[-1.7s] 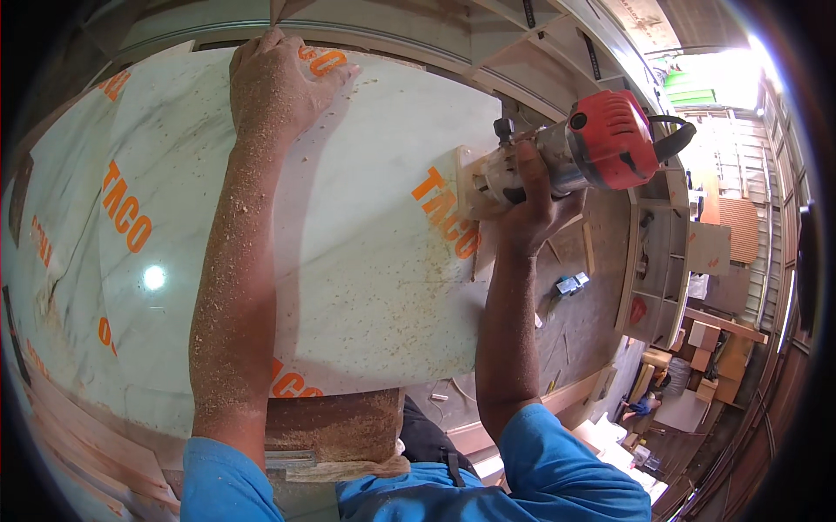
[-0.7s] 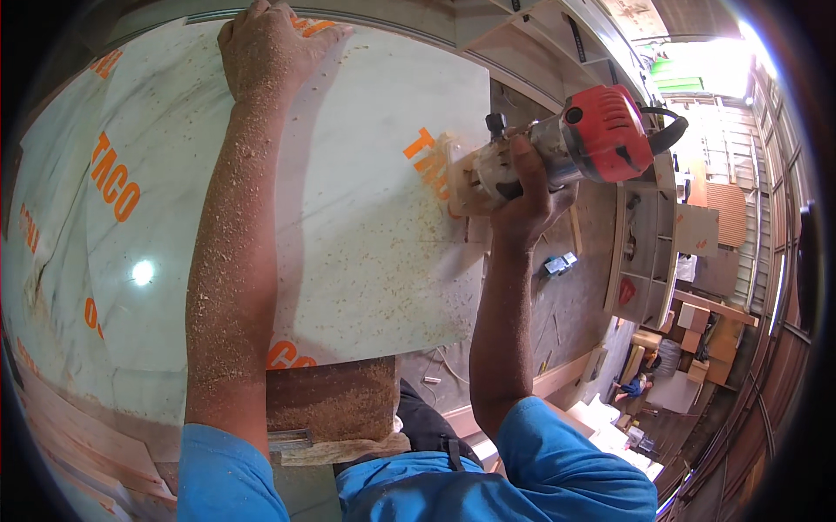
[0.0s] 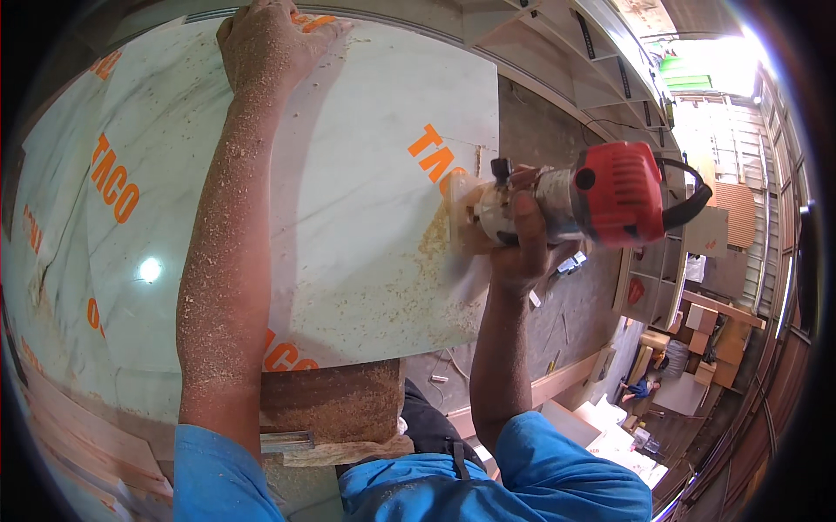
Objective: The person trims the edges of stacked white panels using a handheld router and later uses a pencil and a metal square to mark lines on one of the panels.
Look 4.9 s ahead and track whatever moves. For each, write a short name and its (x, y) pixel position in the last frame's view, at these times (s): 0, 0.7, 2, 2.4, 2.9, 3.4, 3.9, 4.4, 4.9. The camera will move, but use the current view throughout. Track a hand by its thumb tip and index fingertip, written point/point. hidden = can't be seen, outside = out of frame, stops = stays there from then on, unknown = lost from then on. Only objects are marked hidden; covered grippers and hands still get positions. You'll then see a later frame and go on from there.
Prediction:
red and silver handheld router: (562, 204) (559, 119) (558, 232) (554, 252) (559, 249) (562, 192) (558, 137) (558, 121) (559, 126)
right hand: (519, 197)/(541, 174) (520, 106)/(557, 95) (514, 226)/(540, 201) (508, 254)/(528, 208) (525, 259)/(531, 208) (529, 192)/(537, 161) (536, 126)/(540, 111) (525, 111)/(543, 101) (527, 110)/(538, 102)

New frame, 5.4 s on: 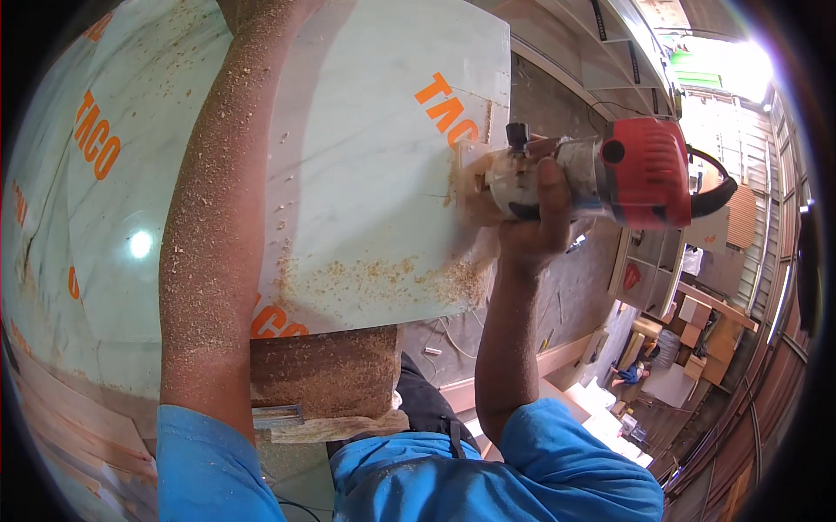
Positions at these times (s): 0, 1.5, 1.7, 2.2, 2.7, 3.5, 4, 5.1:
red and silver handheld router: (581, 177) (576, 93) (575, 80) (575, 88) (580, 173) (573, 215) (575, 129) (604, 173)
left hand: outside outside outside outside outside outside outside (535, 57)/(499, 42)
right hand: (543, 162)/(552, 142) (548, 76)/(546, 68) (549, 68)/(553, 60) (540, 75)/(552, 65) (542, 159)/(548, 136) (541, 213)/(540, 167) (548, 117)/(548, 99) (592, 174)/(589, 154)

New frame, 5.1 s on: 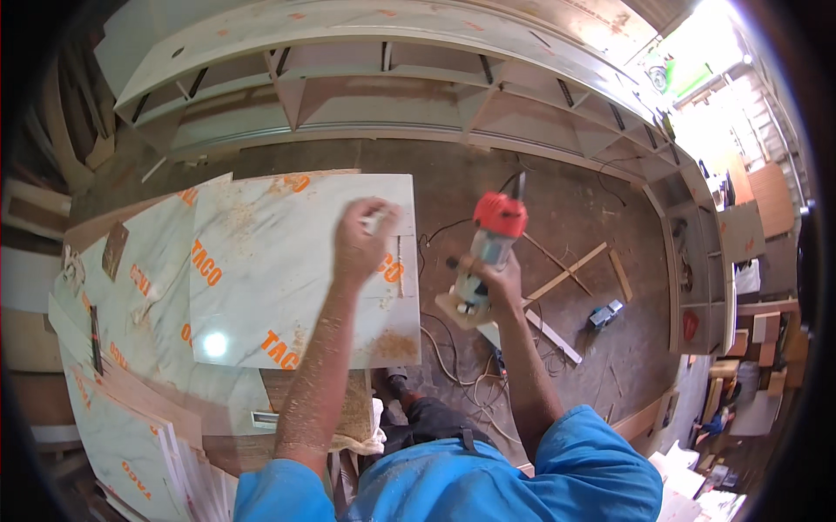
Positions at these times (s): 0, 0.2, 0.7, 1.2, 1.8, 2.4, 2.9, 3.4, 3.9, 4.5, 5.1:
red and silver handheld router: (486, 256) (499, 323) (538, 433) (521, 391) (484, 341) (452, 339) (449, 341) (449, 341) (449, 341) (449, 341) hidden
left hand: (392, 211)/(382, 207) (497, 269)/(485, 252) (553, 404)/(538, 371) (423, 350)/(390, 336) (242, 298)/(224, 304) (254, 308)/(235, 306) (267, 302)/(238, 298) (565, 290)/(553, 267) (430, 470)/(423, 470) outside unknown
right hand: (466, 261)/(480, 246) (475, 335)/(490, 310) (508, 439)/(525, 398) (503, 397)/(508, 378) (478, 330)/(476, 334) (445, 332)/(444, 336) (498, 369)/(503, 371) (549, 361)/(549, 368) (537, 391)/(537, 387) (480, 373)/(481, 366) (443, 376)/(442, 373)

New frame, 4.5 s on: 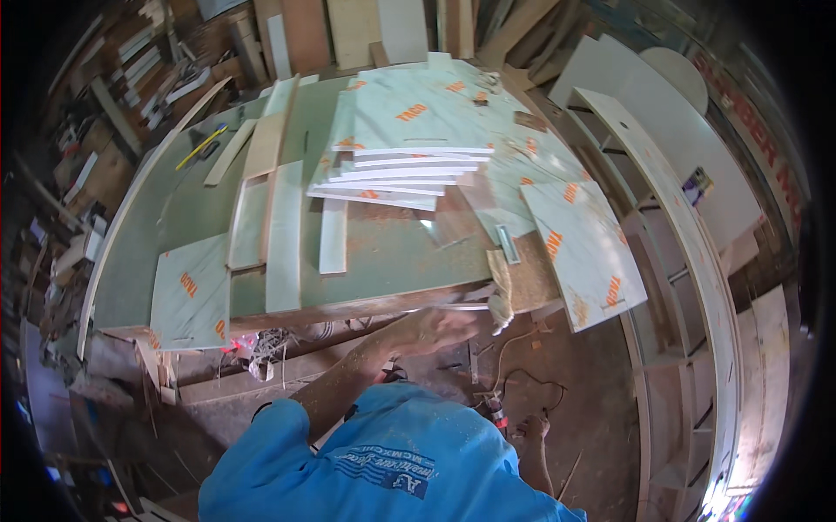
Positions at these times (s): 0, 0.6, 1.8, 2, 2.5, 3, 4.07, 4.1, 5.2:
rectangular metal recessed handle: (508, 244) (508, 244) (508, 244) (508, 244) (508, 244) (498, 235) (310, 297) (300, 300) (193, 331)
left hand: (469, 340)/(473, 321) (228, 520)/(286, 459) (523, 318)/(514, 307) (366, 390)/(361, 393) (384, 467)/(378, 472) (361, 392)/(360, 401) (355, 452)/(360, 462) (353, 454)/(359, 465) (320, 492)/(329, 500)
right hand: (516, 420)/(519, 421) (503, 393)/(503, 392) (480, 336)/(478, 340) (466, 360)/(466, 357) (483, 345)/(490, 345) (499, 245)/(511, 239) (335, 295)/(322, 296) (325, 303)/(314, 300) (210, 330)/(207, 321)

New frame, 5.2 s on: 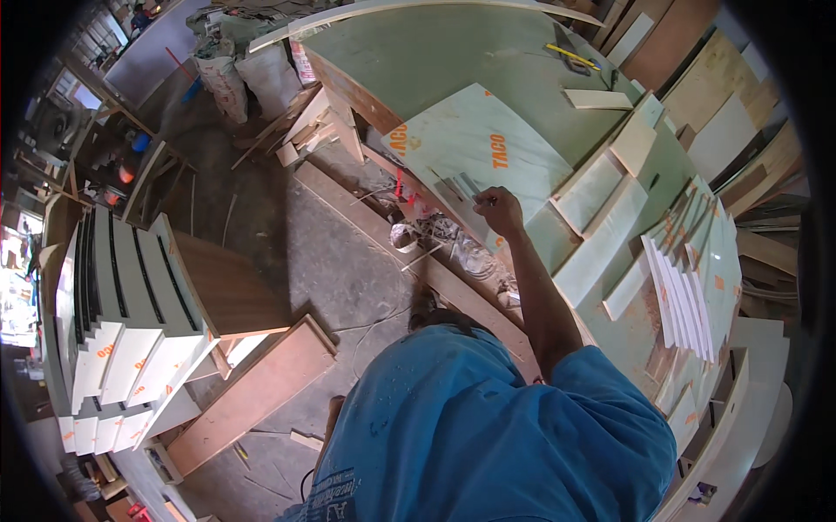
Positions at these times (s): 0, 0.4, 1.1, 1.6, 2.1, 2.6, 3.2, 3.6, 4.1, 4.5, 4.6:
rectangular metal recessed handle: (465, 191) (445, 173) (457, 179) (454, 180) (455, 180) (454, 175) stops
left hand: (355, 391)/(350, 401) (346, 303)/(337, 308) (435, 166)/(427, 168) (443, 176)/(436, 178) stops
right hand: (479, 210)/(483, 199) (464, 198)/(466, 183) (479, 211)/(488, 211) stops

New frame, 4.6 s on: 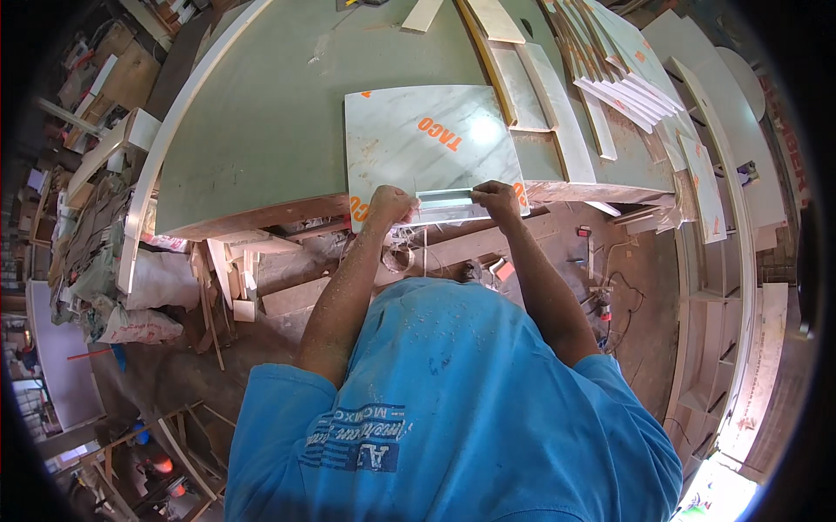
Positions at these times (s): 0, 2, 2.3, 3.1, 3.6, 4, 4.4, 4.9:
rectangular metal recessed handle: (444, 200) (482, 205) (482, 205) hidden hidden hidden hidden hidden
left hand: (417, 201)/(412, 208) (493, 293)/(480, 291) (509, 278)/(496, 272) (609, 238)/(600, 236) (599, 255)/(582, 250) (589, 298)/(574, 268) (583, 278)/(580, 249) (583, 273)/(581, 244)
right hand: (473, 194)/(474, 193) (549, 410)/(550, 412) (543, 388)/(542, 389) (593, 377)/(589, 378) (620, 343)/(616, 344) (596, 293)/(591, 294) (567, 268)/(563, 271) (580, 266)/(577, 268)

